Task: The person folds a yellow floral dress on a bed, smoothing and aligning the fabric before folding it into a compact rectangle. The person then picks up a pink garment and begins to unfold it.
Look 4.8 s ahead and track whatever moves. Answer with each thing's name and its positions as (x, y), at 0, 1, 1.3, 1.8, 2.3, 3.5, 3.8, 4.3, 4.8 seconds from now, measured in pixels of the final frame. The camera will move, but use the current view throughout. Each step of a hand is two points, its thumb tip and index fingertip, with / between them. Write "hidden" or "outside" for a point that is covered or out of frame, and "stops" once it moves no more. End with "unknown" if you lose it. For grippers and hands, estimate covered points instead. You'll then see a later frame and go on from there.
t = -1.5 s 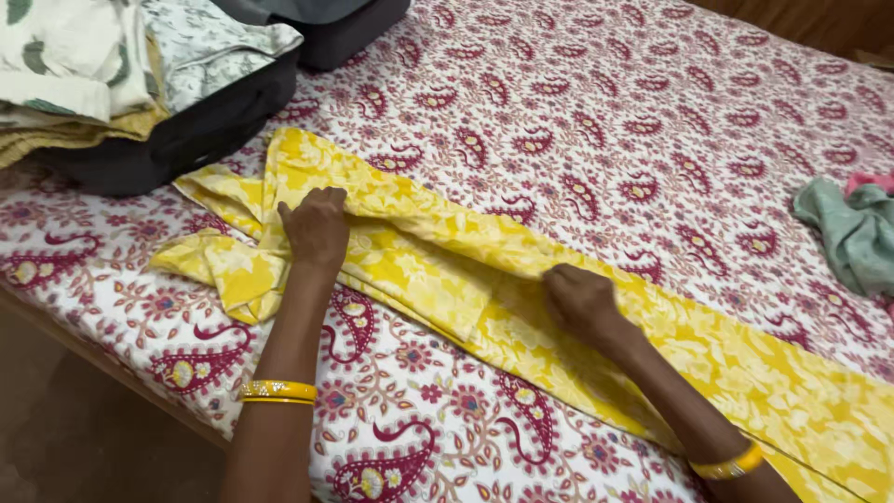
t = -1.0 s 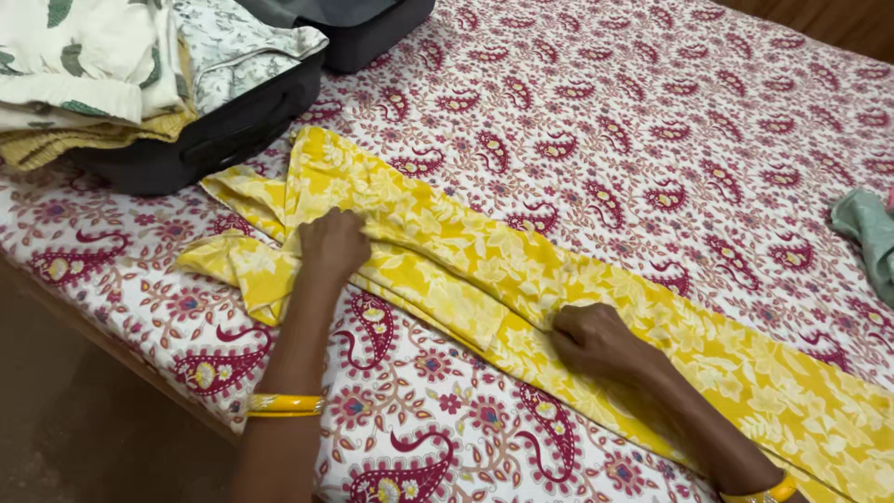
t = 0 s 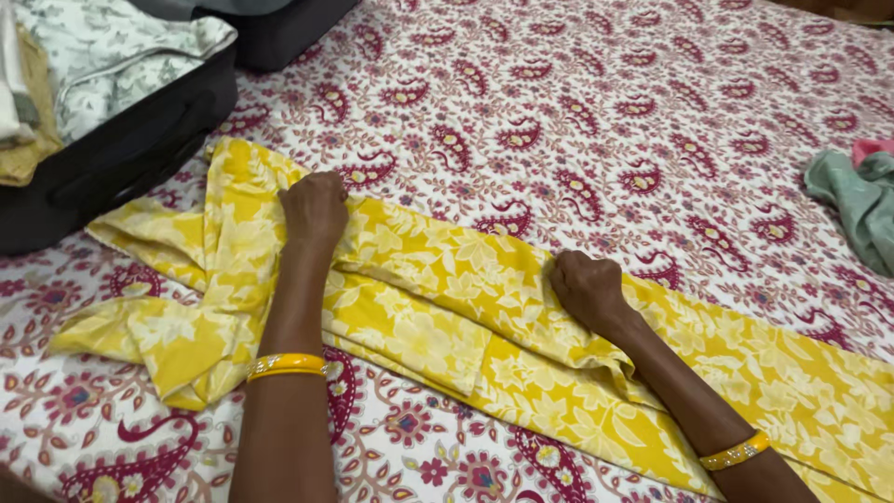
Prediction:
yellow floral dress: (594, 355) (598, 353) (593, 353) (595, 348) (597, 347) (596, 338) (604, 332) (606, 347) (606, 369)
left hand: (332, 193)/(336, 196) (332, 196)/(337, 200) (331, 195)/(337, 200) (331, 198)/(336, 200) (329, 195)/(330, 193) (293, 290)/(288, 245) (256, 301)/(249, 256) (132, 393)/(110, 352) (222, 419)/(214, 397)
right hand: (554, 268)/(564, 272) (557, 267)/(559, 267) (554, 268)/(554, 263) (565, 263)/(574, 272) (576, 262)/(583, 269) (498, 327)/(490, 293) (494, 328)/(486, 294) (492, 326)/(483, 293) (487, 330)/(480, 297)

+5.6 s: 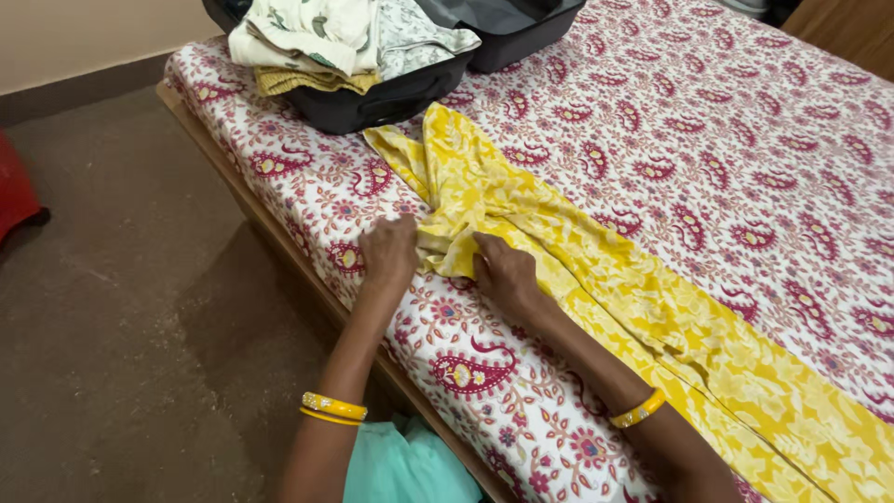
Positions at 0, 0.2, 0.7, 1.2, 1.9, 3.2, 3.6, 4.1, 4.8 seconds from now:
yellow floral dress: (631, 313) (632, 313) (642, 321) (641, 321) (646, 319) (640, 317) (642, 319) (648, 320) (637, 312)
left hand: (411, 236)/(410, 231) (416, 232)/(411, 228) (410, 227)/(409, 220) (434, 266)/(445, 234) (421, 264)/(422, 245) (435, 275)/(430, 264) (421, 254)/(414, 241) (389, 258)/(393, 256) (382, 208)/(383, 210)
right hand: (471, 259)/(473, 233) (460, 285)/(452, 252) (515, 292)/(511, 286) (470, 298)/(490, 268) (486, 289)/(503, 266) (449, 287)/(461, 282) (536, 241)/(539, 233) (514, 316)/(507, 315) (488, 269)/(495, 273)

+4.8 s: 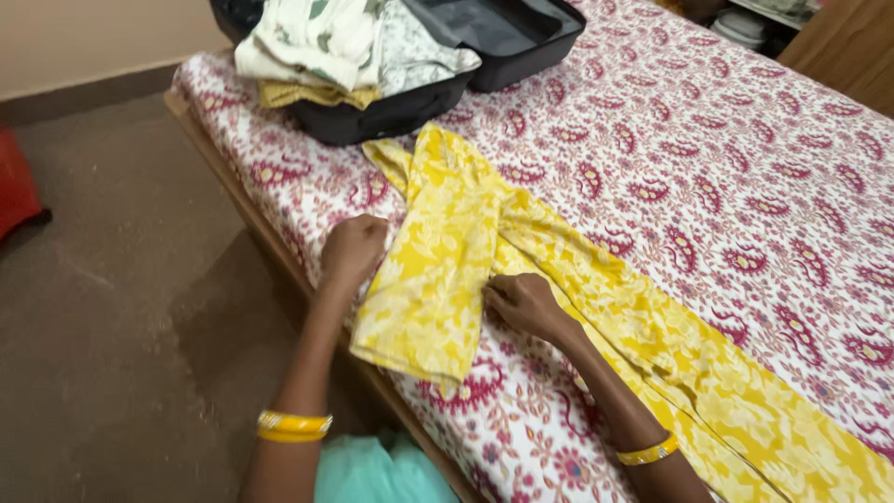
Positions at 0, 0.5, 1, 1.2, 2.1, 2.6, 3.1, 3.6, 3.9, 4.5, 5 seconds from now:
yellow floral dress: (631, 333) (606, 290) (568, 268) (571, 260) (568, 262) (606, 330) (627, 361) (631, 368) (633, 371) (632, 367) (634, 358)
left hand: (382, 226)/(383, 228) (422, 213)/(406, 195) (414, 201)/(408, 178) (412, 201)/(408, 180) (383, 176)/(390, 185) (345, 237)/(358, 230) (393, 322)/(358, 285) (367, 294)/(367, 287) (352, 310)/(362, 303) (342, 305)/(339, 279) (335, 321)/(345, 295)
right hand: (485, 288)/(492, 291) (437, 156)/(430, 144) (437, 133)/(443, 130) (443, 132)/(447, 130) (435, 229)/(433, 210) (429, 354)/(441, 345) (466, 307)/(471, 309) (485, 319)/(485, 308) (467, 342)/(467, 352) (446, 353)/(444, 324) (447, 351)/(439, 345)

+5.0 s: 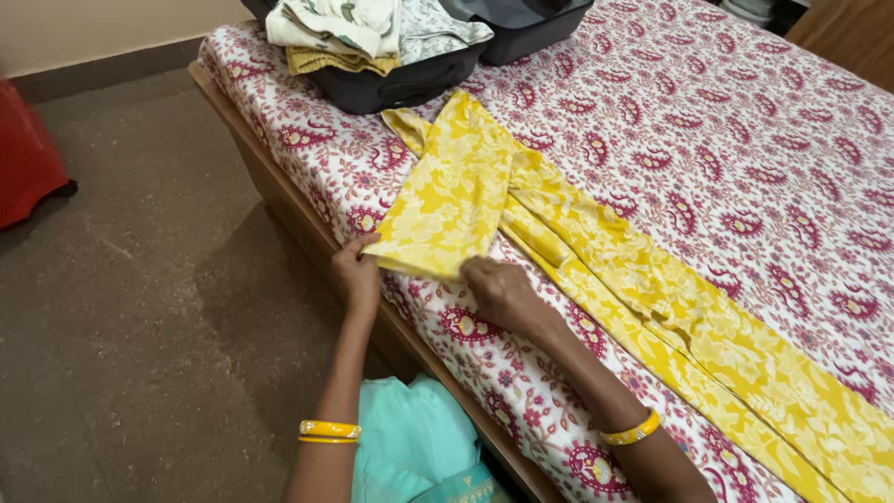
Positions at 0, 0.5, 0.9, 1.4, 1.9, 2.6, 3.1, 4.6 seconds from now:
yellow floral dress: (640, 286) (637, 292) (643, 290) (648, 285) (649, 296) (653, 293) (663, 301) (642, 273)
left hand: (370, 256)/(378, 234) (375, 250)/(371, 241) (395, 226)/(386, 219) (494, 217)/(490, 199) (542, 275)/(548, 263) (551, 262)/(549, 266) (553, 278)/(555, 260) (515, 208)/(495, 175)
right hand: (473, 280)/(464, 275) (441, 304)/(452, 280) (413, 276)/(436, 249) (578, 201)/(569, 212) (607, 256)/(606, 271) (617, 259)/(612, 266) (626, 261)/(624, 264) (569, 246)/(587, 223)

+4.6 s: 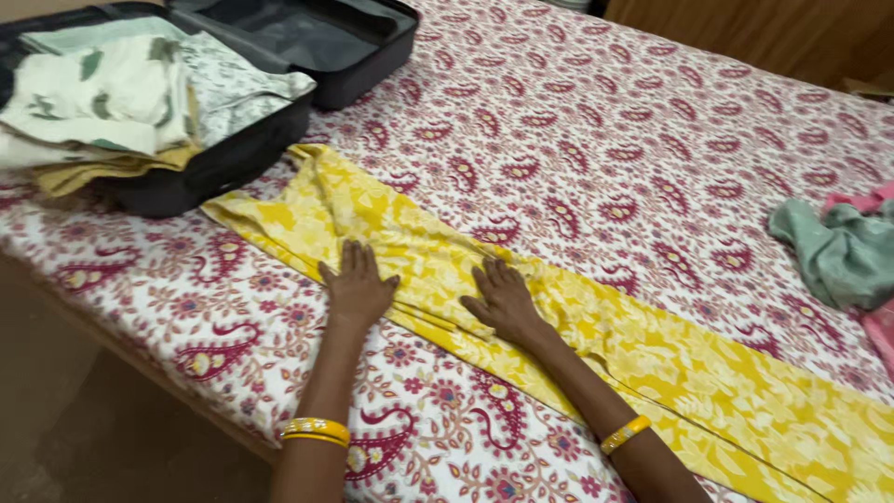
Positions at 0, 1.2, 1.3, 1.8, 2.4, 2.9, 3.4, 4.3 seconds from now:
left hand: (398, 277)/(366, 246) (473, 303)/(458, 262) (500, 328)/(487, 281) (677, 419)/(690, 365) (705, 430)/(703, 384) (648, 391)/(661, 358) (659, 404)/(661, 368) (547, 335)/(543, 316)
right hand: (467, 302)/(479, 268) (537, 340)/(538, 326) (596, 368)/(600, 356) (867, 484)/(863, 476) outside outside outside (665, 385)/(669, 386)

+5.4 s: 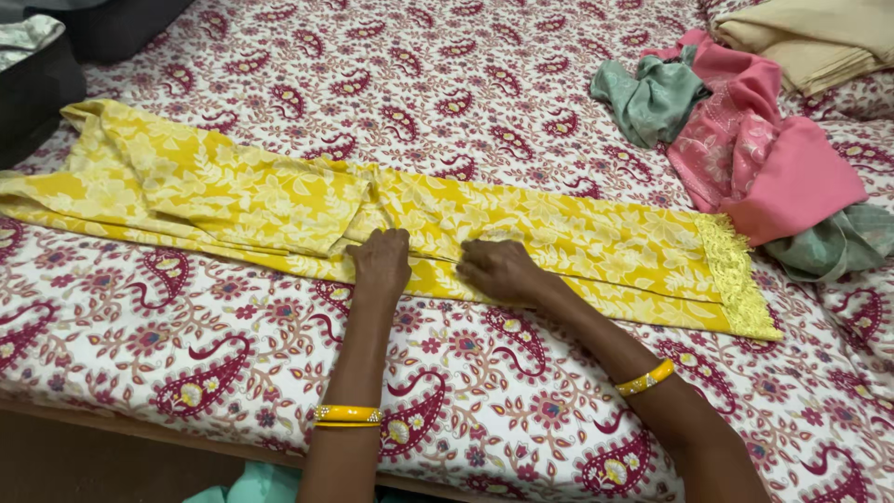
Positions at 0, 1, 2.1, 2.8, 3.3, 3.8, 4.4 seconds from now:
yellow floral dress: (400, 221) (411, 223) (427, 230) (425, 228) (426, 220) stops
left hand: (394, 253)/(401, 246) (476, 260)/(458, 220) (427, 253)/(426, 235) (428, 248)/(423, 244) (418, 248)/(422, 241) (411, 248)/(415, 246) (425, 253)/(422, 242)
right hand: (463, 268)/(467, 268) (724, 222)/(728, 231) (718, 223)/(720, 231) (709, 233)/(718, 231) (654, 273)/(660, 265) (708, 275)/(709, 269) (746, 273)/(749, 272)

